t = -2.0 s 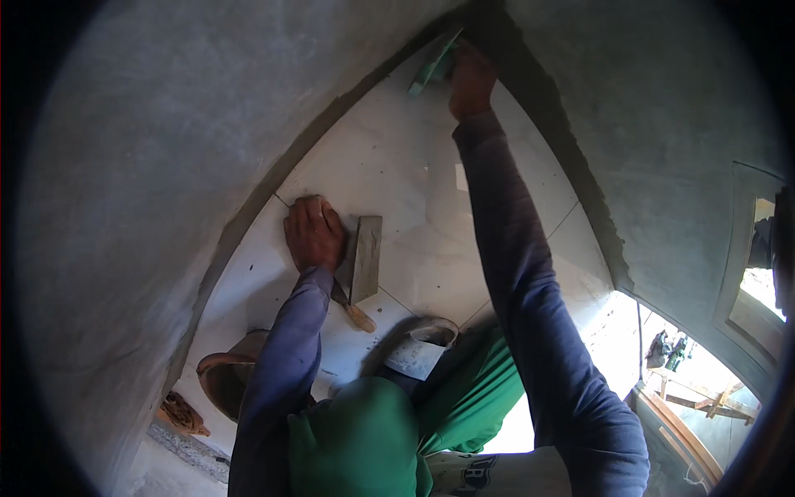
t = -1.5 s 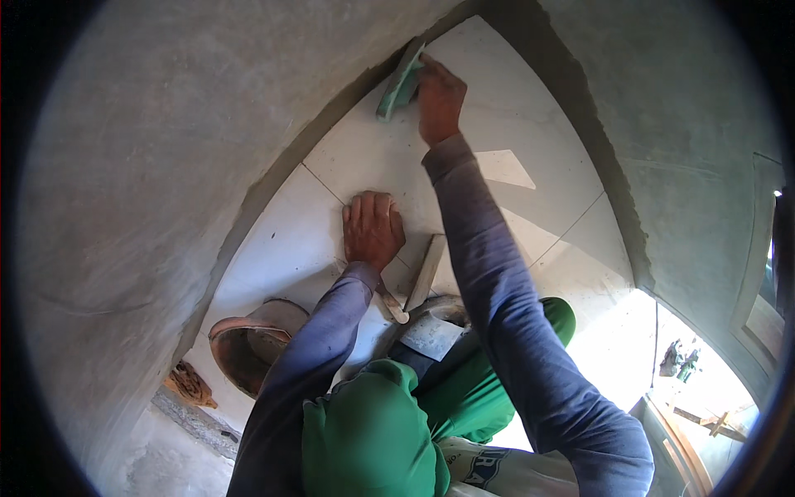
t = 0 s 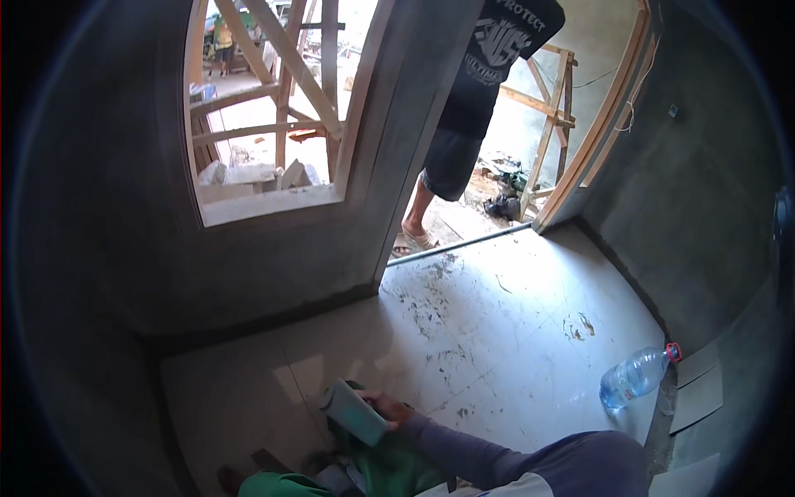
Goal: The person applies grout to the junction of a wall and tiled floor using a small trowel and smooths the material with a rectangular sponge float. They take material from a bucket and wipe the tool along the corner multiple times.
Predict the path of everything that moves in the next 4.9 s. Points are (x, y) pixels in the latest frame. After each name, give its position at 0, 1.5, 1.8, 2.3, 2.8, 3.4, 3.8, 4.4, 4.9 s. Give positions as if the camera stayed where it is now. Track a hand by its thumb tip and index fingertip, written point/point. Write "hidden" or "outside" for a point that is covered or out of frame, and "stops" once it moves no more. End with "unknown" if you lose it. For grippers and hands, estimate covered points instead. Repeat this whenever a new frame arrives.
green rectangular float: (354, 413) (327, 378) (262, 398) (227, 415) (184, 363) (224, 349) (177, 363) (184, 356) (172, 360)
left hand: (262, 424)/(256, 417) (270, 426)/(289, 417) (251, 416)/(263, 404) (215, 418)/(223, 408) (175, 365)/(177, 362) (217, 356)/(216, 351) (171, 366)/(173, 363) (184, 359)/(184, 357) (168, 366)/(167, 364)
right hand: (359, 394)/(342, 400) (339, 362)/(311, 362) (273, 381)/(244, 384) (358, 345)/(355, 346) (376, 348)/(382, 332) stops

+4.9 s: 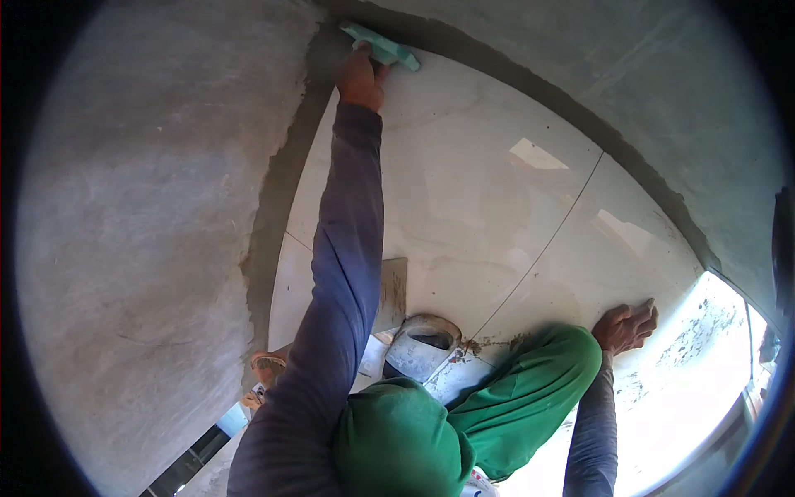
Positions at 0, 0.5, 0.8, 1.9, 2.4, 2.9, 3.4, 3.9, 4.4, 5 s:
green rectangular float: (380, 46) (463, 67) (549, 136) (381, 42) (533, 100) (601, 300) (541, 380) (508, 405) (497, 410) (186, 411)
left hand: (366, 53)/(368, 48) (462, 75)/(455, 75) (539, 139)/(541, 149) (373, 46)/(364, 29) (516, 98)/(502, 83) (591, 293)/(603, 258) (583, 371)/(630, 334) (549, 421)/(543, 364) (538, 428)/(530, 377) unknown
right hand: (631, 307)/(653, 300) (631, 305)/(654, 296) (634, 306)/(659, 300) (632, 306)/(654, 299) (626, 302)/(650, 294) (630, 301)/(655, 296) (580, 368)/(590, 340) (532, 384)/(583, 365) (532, 383)/(580, 365) (550, 373)/(590, 355)

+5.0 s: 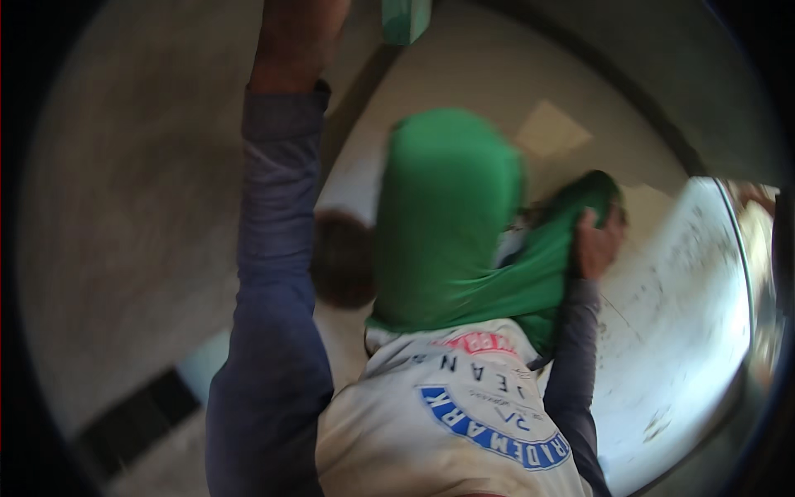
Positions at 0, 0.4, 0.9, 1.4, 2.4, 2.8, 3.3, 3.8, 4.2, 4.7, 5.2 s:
green rectangular float: (405, 17) (306, 292) (332, 305) (348, 308) (581, 48) (601, 101) (619, 97) (585, 71) (630, 112) (613, 100) (587, 86)
left hand: outside (309, 275)/(314, 272) (334, 289)/(336, 294) (345, 291)/(354, 295) (596, 30)/(592, 39) (598, 91)/(604, 88) (612, 94)/(606, 89) (576, 64)/(569, 57) (622, 105)/(616, 99) (605, 96)/(600, 93) (590, 89)/(584, 78)
right hand: (592, 211)/(618, 194) (592, 204)/(616, 187) (591, 204)/(616, 189) (593, 204)/(616, 189) (646, 224)/(656, 225) (658, 237)/(674, 237) unknown

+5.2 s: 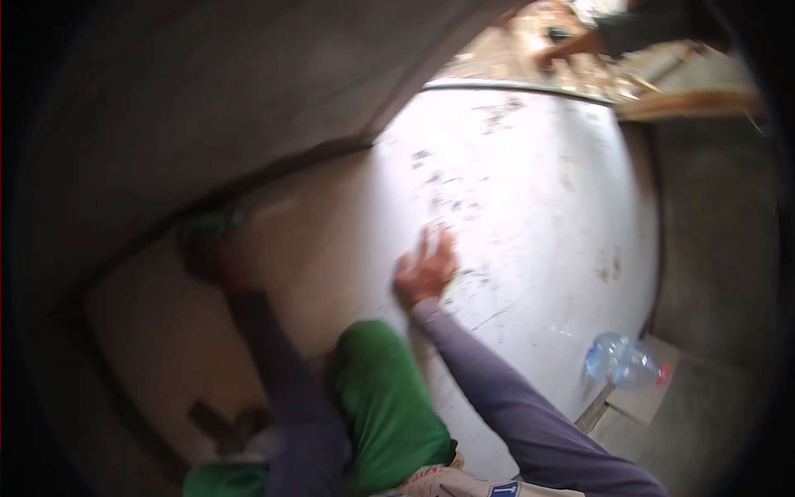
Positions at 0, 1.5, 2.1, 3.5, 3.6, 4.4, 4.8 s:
green rectangular float: (207, 224) (286, 240) (284, 247) (193, 245) (188, 242) (233, 200) (149, 254)
left hand: (211, 224)/(199, 219) (290, 258)/(279, 235) (272, 256)/(283, 238) (182, 252)/(175, 240) (175, 247)/(167, 236) (230, 213)/(218, 211) (152, 254)/(141, 251)
right hand: (408, 254)/(431, 226) (412, 255)/(434, 226) (415, 256)/(437, 228) (418, 236)/(443, 216) stops

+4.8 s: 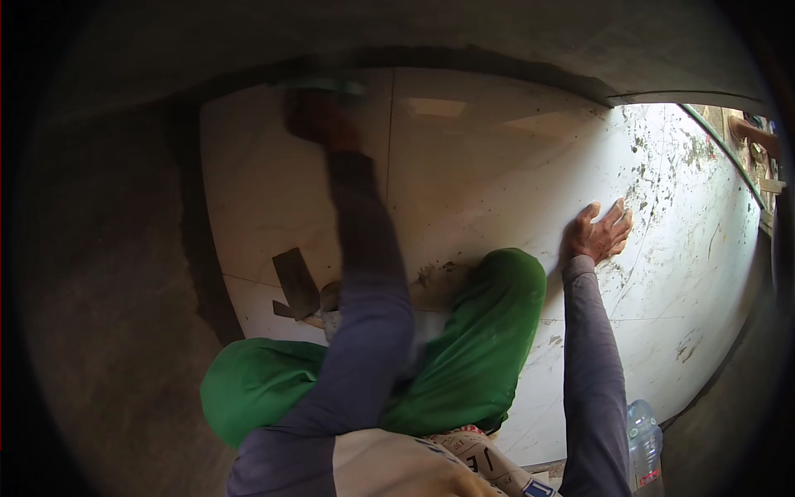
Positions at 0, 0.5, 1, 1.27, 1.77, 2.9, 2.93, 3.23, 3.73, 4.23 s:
green rectangular float: (318, 86) (514, 99) (525, 81) (577, 126) (494, 84) (430, 355) (426, 371) (428, 381) (523, 193) (552, 90)
left hand: (322, 86)/(309, 79) (502, 98)/(492, 93) (517, 82)/(488, 73) (559, 121)/(543, 110) (494, 89)/(481, 80) (380, 356)/(403, 345) (381, 369)/(406, 364) (370, 392)/(415, 392) (300, 471)/(313, 440) (248, 389)/(248, 353)
right hand: (597, 204)/(623, 199) (593, 204)/(620, 198) (591, 204)/(620, 199) (593, 206)/(619, 201) (587, 206)/(619, 201) (525, 267)/(527, 242) (522, 287)/(532, 252) (516, 372)/(471, 355) (558, 215)/(548, 174) (572, 97)/(575, 89)

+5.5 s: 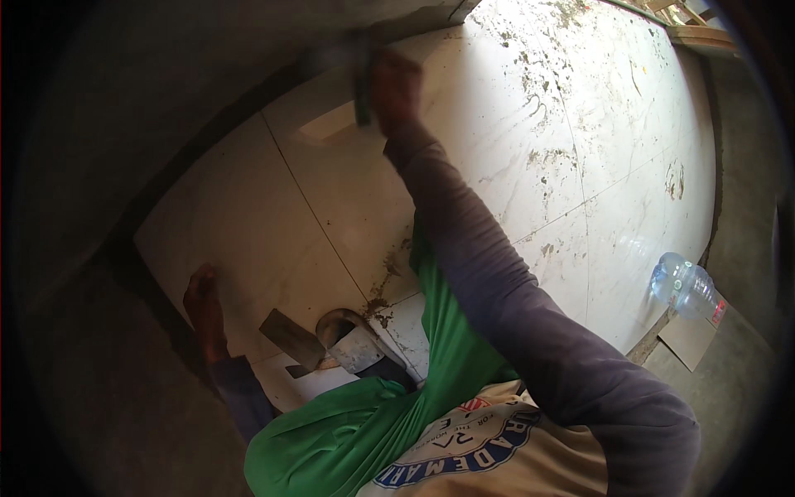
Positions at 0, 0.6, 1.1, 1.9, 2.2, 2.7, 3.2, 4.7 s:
green rectangular float: (361, 82) (400, 61) (375, 51) (352, 68) (256, 117) (348, 84) (279, 146) (283, 98)
left hand: (210, 275)/(206, 266) (196, 293)/(191, 291) (199, 288)/(195, 288) stops
right hand: (381, 61)/(374, 51) (397, 56)/(404, 43) (387, 50)/(383, 38) (356, 62)/(361, 47) (264, 112)/(262, 100) (347, 87)/(352, 66) (281, 123)/(274, 118) (298, 93)/(299, 83)

